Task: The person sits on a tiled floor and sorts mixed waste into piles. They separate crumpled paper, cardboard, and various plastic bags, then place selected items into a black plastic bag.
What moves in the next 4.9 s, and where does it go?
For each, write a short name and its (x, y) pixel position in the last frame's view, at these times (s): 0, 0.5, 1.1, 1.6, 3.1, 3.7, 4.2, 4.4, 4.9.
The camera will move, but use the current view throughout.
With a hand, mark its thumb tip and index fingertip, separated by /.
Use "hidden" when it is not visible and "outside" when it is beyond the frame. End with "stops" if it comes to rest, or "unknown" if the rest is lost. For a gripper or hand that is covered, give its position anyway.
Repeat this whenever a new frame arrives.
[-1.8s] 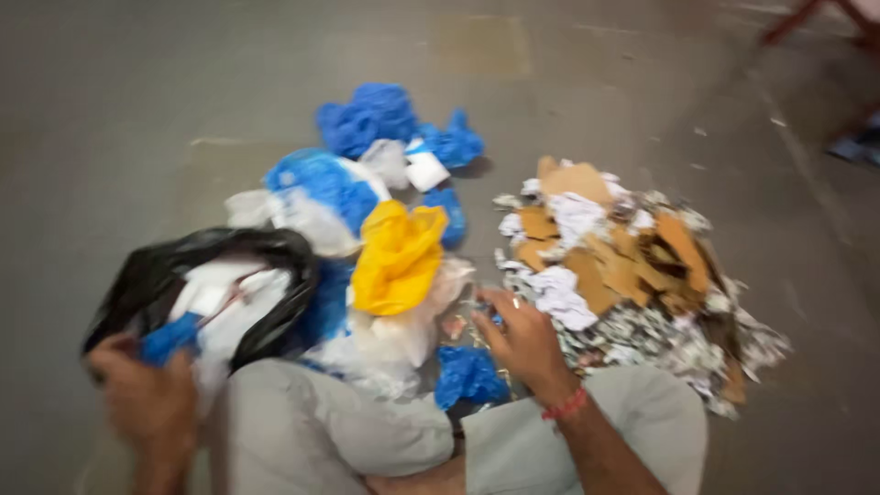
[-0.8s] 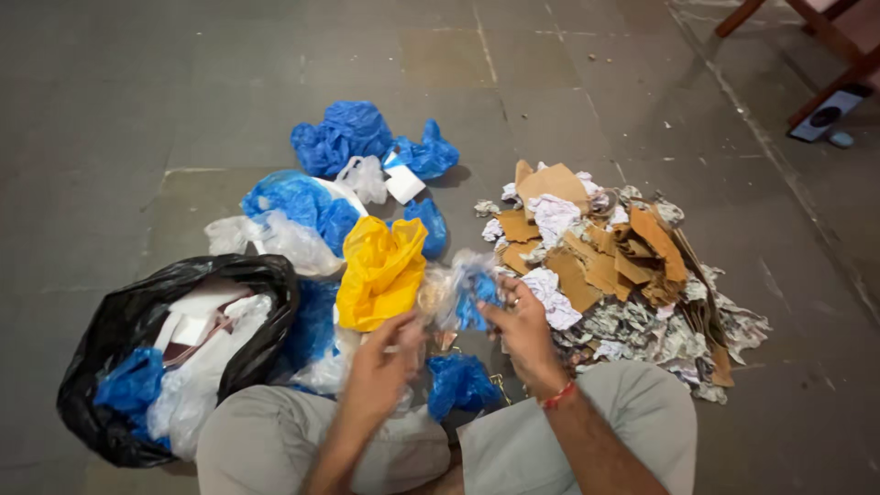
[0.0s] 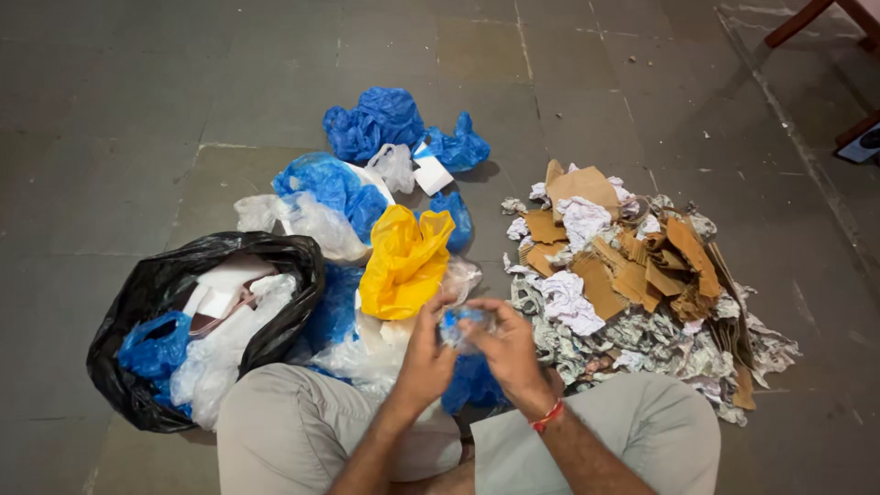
black garbage bag: (204, 327) (204, 327) (204, 327) (204, 327) (204, 327) (204, 327) (207, 318) (205, 323) (168, 337)
clear and blue plastic wrapper: (462, 327) (379, 313) (174, 336) (171, 356) stops
small crumpled blue plastic bag: (473, 384) (473, 384) (473, 384) (469, 352) (160, 340) (214, 352) stops
left hand: (448, 341)/(451, 300) (383, 321)/(379, 299) (192, 355)/(190, 357) (304, 330)/(290, 313) (170, 345)/(155, 338) (169, 369)/(122, 384) (79, 368)/(81, 362) (92, 383)/(104, 378) (169, 370)/(134, 359)
right hand: (465, 325)/(468, 303) (450, 355)/(443, 318) (495, 370)/(494, 331) (499, 345)/(480, 342) (390, 389)/(375, 369) (212, 429)/(221, 424) (193, 371)/(174, 333) (232, 405)/(225, 383) (336, 310)/(342, 254)

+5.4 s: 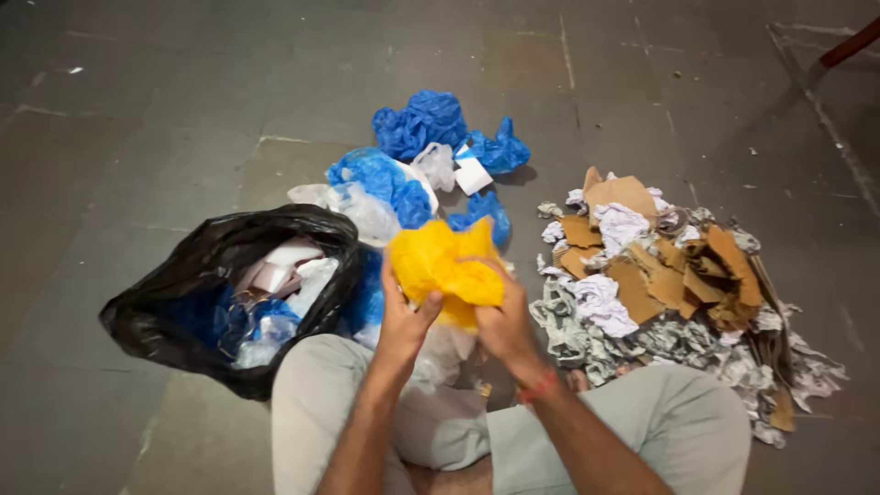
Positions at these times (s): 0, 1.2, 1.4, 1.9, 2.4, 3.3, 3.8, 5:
yellow plastic bag: (445, 268) (470, 321) (480, 307) (244, 286) (260, 311) stops
translucent white plastic bag: (439, 321) (439, 321) (439, 321) (439, 321) (444, 320) (486, 287) (506, 283) (256, 288)
left hand: (436, 296)/(402, 249) (451, 332)/(452, 311) (443, 323)/(443, 290) (249, 308)/(204, 288) (288, 328)/(269, 302) (461, 295)/(453, 270) (460, 312)/(454, 288) (271, 318)/(247, 300)
right hand: (471, 294)/(463, 268) (479, 343)/(488, 287) (496, 327)/(491, 297) (482, 331)/(476, 302) (468, 353)/(440, 324) (494, 315)/(505, 291) (537, 303)/(541, 287) (422, 354)/(413, 338)

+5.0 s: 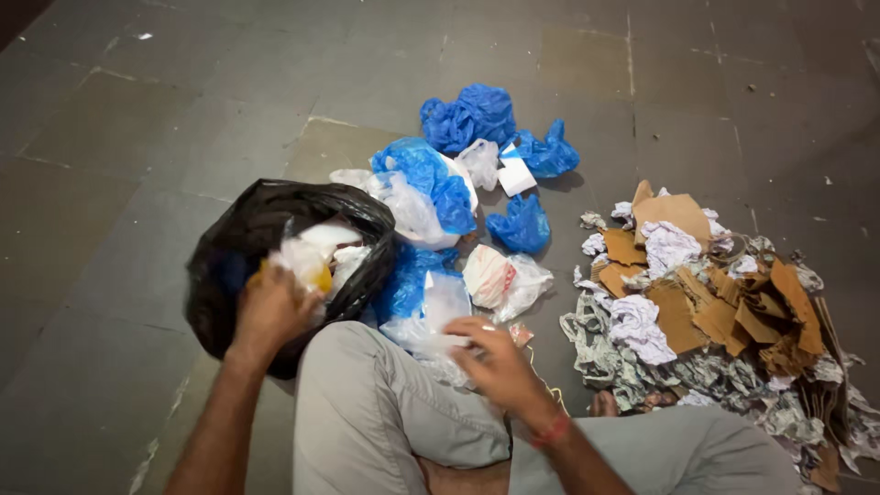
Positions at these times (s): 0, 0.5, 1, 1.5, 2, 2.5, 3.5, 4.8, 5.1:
translucent white plastic bag: (300, 261) (327, 291) (337, 281) (348, 252) stops
white plastic bag with red print: (488, 275) (488, 275) (488, 275) (488, 275) (488, 275) (488, 275) (488, 275) (502, 266) (538, 292)
small clear plastic pouch: (445, 298) (445, 298) (445, 298) (445, 298) (465, 308) (541, 308) (313, 273) (284, 295) (284, 295)
left hand: (308, 292)/(287, 271) (327, 312)/(324, 302) (322, 311)/(325, 304) (402, 292)/(373, 276) (445, 301)/(432, 302) (504, 304)/(503, 276) (324, 275)/(313, 258) (471, 315)/(465, 283) (534, 313)/(529, 279)
right hand: (455, 349)/(447, 332) (373, 292)/(363, 293) (412, 298)/(397, 277) (474, 340)/(455, 319) (473, 349)/(476, 346) (559, 325)/(557, 303) (527, 350)/(533, 311) (512, 296)/(524, 284) (544, 346)/(533, 332)

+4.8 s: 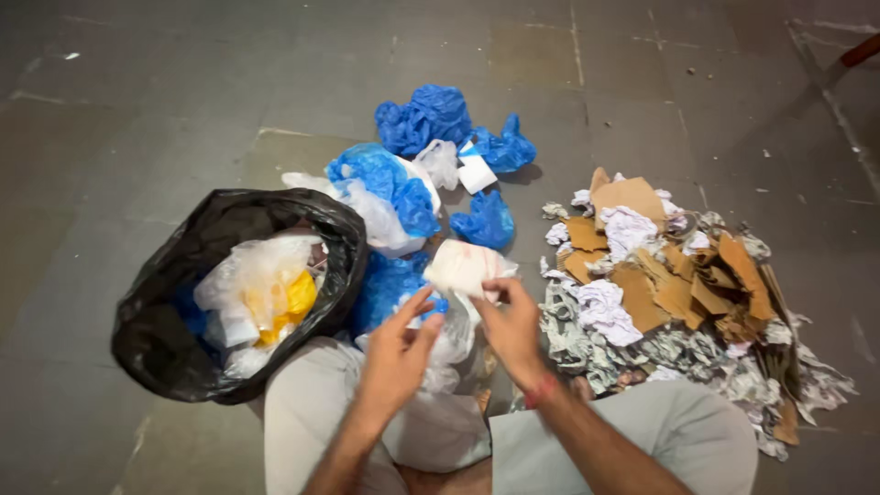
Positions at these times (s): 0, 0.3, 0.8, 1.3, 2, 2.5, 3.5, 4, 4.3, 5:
white plastic bag with red print: (465, 269) (499, 294) (495, 331) (251, 297) (276, 324) stops
small crumpled white plastic bag: (490, 282) (490, 282) (490, 282) (490, 282) (490, 282) (494, 312) (478, 332) (259, 292) (241, 285) (243, 285)
flat clear plastic pouch: hidden hidden hidden hidden hidden hidden hidden (485, 315) (480, 310) (522, 287)
left hand: (436, 323)/(428, 290) (497, 313)/(490, 280) (479, 353)/(472, 305) (272, 306)/(271, 297) (326, 310)/(305, 285) (458, 322)/(447, 305) (485, 336)/(484, 307) (253, 295)/(234, 283) (245, 309)/(196, 292) (304, 280)/(275, 270)
right hand: (478, 297)/(489, 285) (509, 346)/(496, 333) (498, 342)/(502, 319) (466, 366)/(455, 350) (500, 327)/(483, 311) (500, 308)/(500, 274) (492, 335)/(491, 320) (498, 333)/(498, 310) (486, 345)/(482, 308) (537, 301)/(536, 281)

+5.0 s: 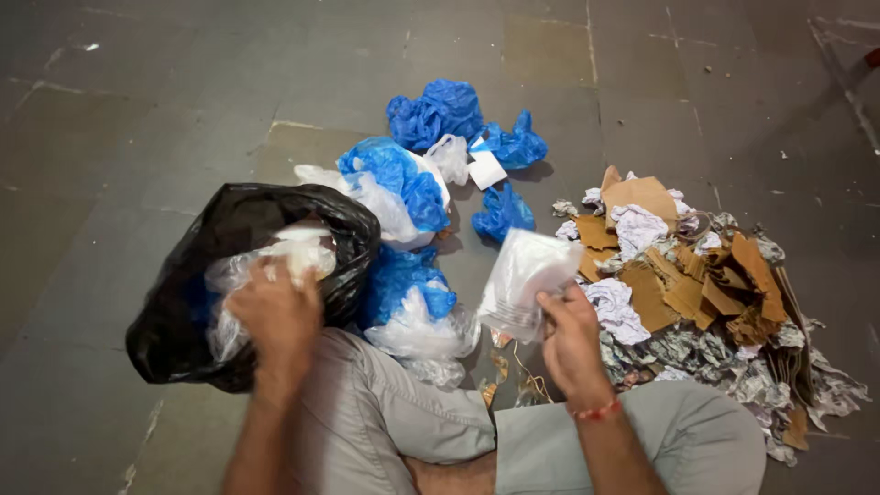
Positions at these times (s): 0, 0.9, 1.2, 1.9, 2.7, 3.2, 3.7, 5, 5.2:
flat clear plastic pouch: (527, 282) (262, 264) (271, 266) stops
small reddish wrapper scrap: (500, 337) (493, 334) (499, 327) (531, 305) (404, 257) (229, 279) hidden hidden hidden
tangled yellowish string: (531, 382) hidden hidden (502, 347) (494, 336) (479, 326) (529, 237) (524, 180) (296, 222)
brown tape scrap: hidden hidden hidden hidden hidden hidden hidden (495, 357) (472, 338)
left hand: (309, 272)/(281, 261) (273, 305)/(264, 302) (333, 298)/(318, 283) (515, 302)/(521, 293) (391, 263)/(402, 257) (267, 288)/(247, 284) (471, 290)/(467, 267) (495, 351)/(493, 350) (499, 350)/(498, 347)
right hand: (542, 297)/(541, 276) (496, 353)/(497, 333) (500, 329)/(498, 324) (544, 315)/(544, 293) (516, 311)/(513, 298) (495, 335)/(497, 331) (541, 258)/(539, 255) (480, 191)/(477, 188) (305, 237)/(304, 231)

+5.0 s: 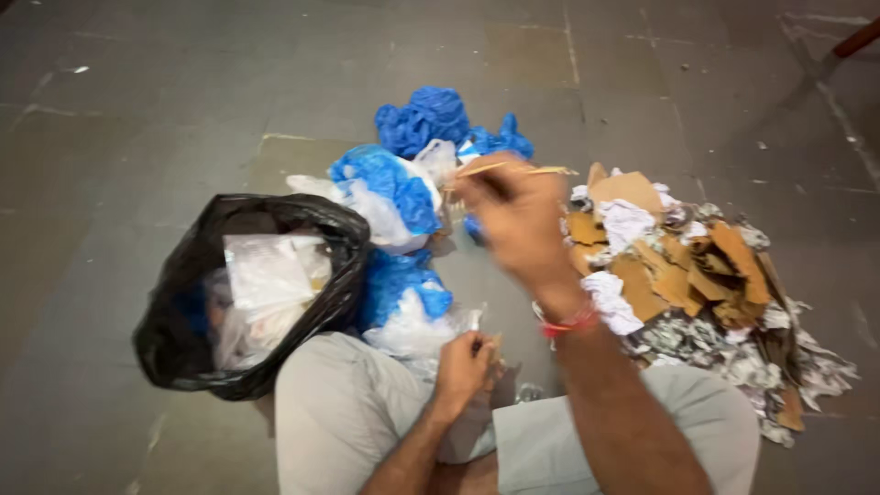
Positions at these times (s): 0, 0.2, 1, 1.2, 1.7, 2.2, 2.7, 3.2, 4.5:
tangled yellowish string: (502, 170) (280, 227) (293, 241) (296, 244) (302, 251) stops
brown tape scrap: (490, 349) (465, 333) (327, 241) (373, 242) (494, 234) (282, 260) hidden hidden hidden
patterned tan wrapper strip: (493, 371) (493, 371) (493, 371) (493, 371) (493, 371) (479, 381) (513, 295) (416, 262) hidden
small tan wrapper scrap: hidden hidden hidden hidden (486, 391) (486, 391) (486, 391) (486, 391) (477, 293)
left hand: (489, 343)/(487, 343) (492, 342)/(491, 340) (322, 249)/(324, 246) (357, 243)/(370, 244) (469, 246)/(479, 245) (286, 275)/(282, 275) (484, 303)/(483, 294) (414, 265)/(411, 253) (476, 310)/(469, 288)
right hand: (460, 184)/(457, 181) (292, 240)/(290, 235) (474, 268)/(472, 256) (502, 311)/(500, 300) (507, 292)/(504, 291) (483, 382)/(481, 356) (506, 296)/(506, 282) (489, 321)/(490, 299) (497, 305)/(499, 299)

